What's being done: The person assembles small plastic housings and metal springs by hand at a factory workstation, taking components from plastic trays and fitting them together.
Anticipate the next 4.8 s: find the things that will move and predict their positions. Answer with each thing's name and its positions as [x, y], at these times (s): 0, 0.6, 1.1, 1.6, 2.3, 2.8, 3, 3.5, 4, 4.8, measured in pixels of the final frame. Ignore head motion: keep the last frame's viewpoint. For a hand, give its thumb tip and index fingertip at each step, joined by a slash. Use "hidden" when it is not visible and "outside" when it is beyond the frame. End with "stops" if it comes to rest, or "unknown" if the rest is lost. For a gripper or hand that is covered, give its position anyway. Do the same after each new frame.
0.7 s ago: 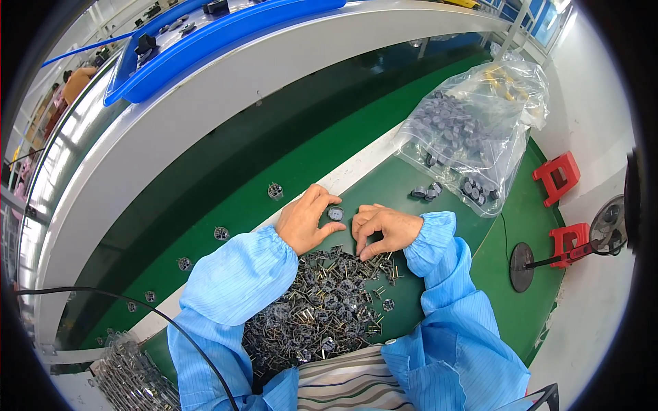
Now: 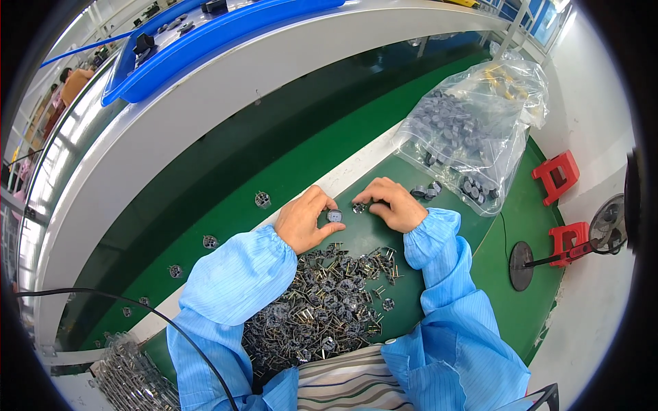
grey plastic housing: [334, 216] [336, 217] [332, 220] [333, 220] [333, 221] [334, 220] [333, 220] [303, 187] [273, 190] [273, 190]
metal pronged insert: [359, 208] [363, 210] [333, 218] [334, 219] [334, 220] [335, 219] [334, 219] [303, 185] [273, 187] [273, 187]
handful of grey plastic housings: [424, 192] [424, 192] [424, 192] [424, 192] [424, 192] [424, 192] [424, 192] [411, 193] [334, 209] [337, 211]
left hand: [341, 228]/[331, 208] [342, 231]/[333, 209] [344, 232]/[331, 211] [345, 232]/[333, 212] [347, 231]/[333, 212] [347, 232]/[333, 212] [347, 231]/[334, 212] [313, 193]/[302, 180] [341, 220]/[332, 204] [336, 220]/[339, 202]
right hand: [367, 207]/[362, 200] [367, 204]/[369, 200] [338, 213]/[345, 210] [341, 216]/[345, 211] [341, 216]/[348, 210] [345, 213]/[349, 209] [341, 214]/[347, 210] [416, 191]/[413, 179] [346, 215]/[339, 201] [347, 213]/[348, 203]

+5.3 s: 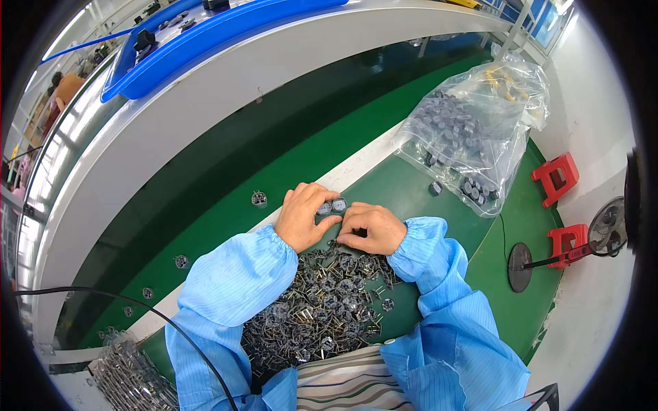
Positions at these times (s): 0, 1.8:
metal pronged insert: [334, 244] [342, 216]
left hand: [337, 219]/[336, 198] [340, 228]/[339, 212]
right hand: [344, 241]/[345, 235] [347, 211]/[350, 206]

